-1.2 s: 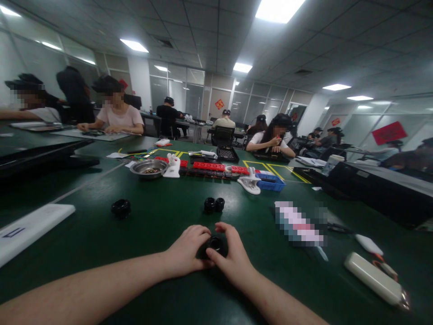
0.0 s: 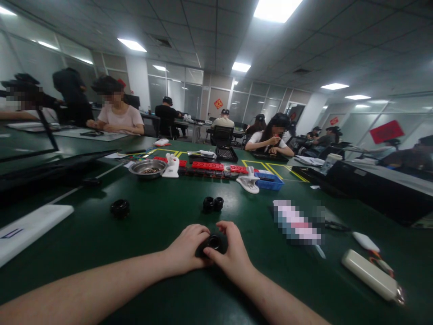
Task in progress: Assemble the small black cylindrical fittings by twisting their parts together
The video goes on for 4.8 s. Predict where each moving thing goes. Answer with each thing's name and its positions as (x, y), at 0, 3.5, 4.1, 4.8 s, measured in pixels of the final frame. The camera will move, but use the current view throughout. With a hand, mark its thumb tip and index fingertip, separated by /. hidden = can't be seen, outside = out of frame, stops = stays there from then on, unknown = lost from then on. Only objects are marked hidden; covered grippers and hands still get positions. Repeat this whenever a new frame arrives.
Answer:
right hand: (211, 249)/(216, 226) (235, 210)/(236, 195) (213, 247)/(211, 226) (217, 255)/(207, 227)

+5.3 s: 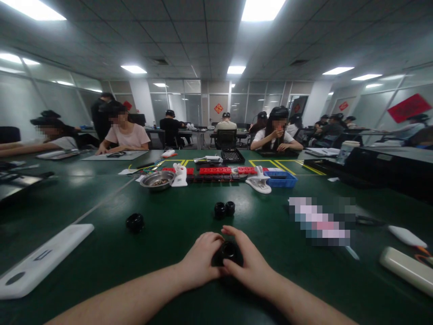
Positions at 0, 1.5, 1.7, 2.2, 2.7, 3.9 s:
right hand: (231, 262)/(223, 229) (228, 259)/(227, 226) (237, 262)/(225, 226) (236, 262)/(224, 229) (235, 263)/(224, 231) (228, 253)/(229, 230)

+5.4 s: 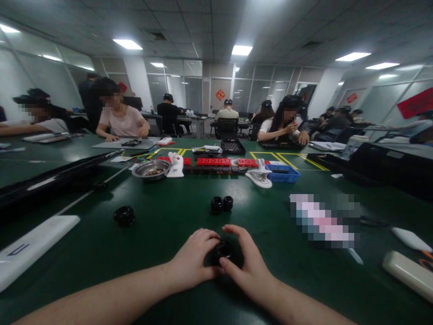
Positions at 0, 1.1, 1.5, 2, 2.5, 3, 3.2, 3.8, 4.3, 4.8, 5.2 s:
right hand: (227, 259)/(226, 230) (224, 265)/(223, 229) (228, 260)/(223, 230) (227, 264)/(220, 235) (225, 258)/(226, 227) (227, 265)/(220, 229) (217, 263)/(215, 232) (222, 263)/(220, 230) (218, 258)/(217, 235) (222, 262)/(214, 236) (223, 258)/(217, 234)

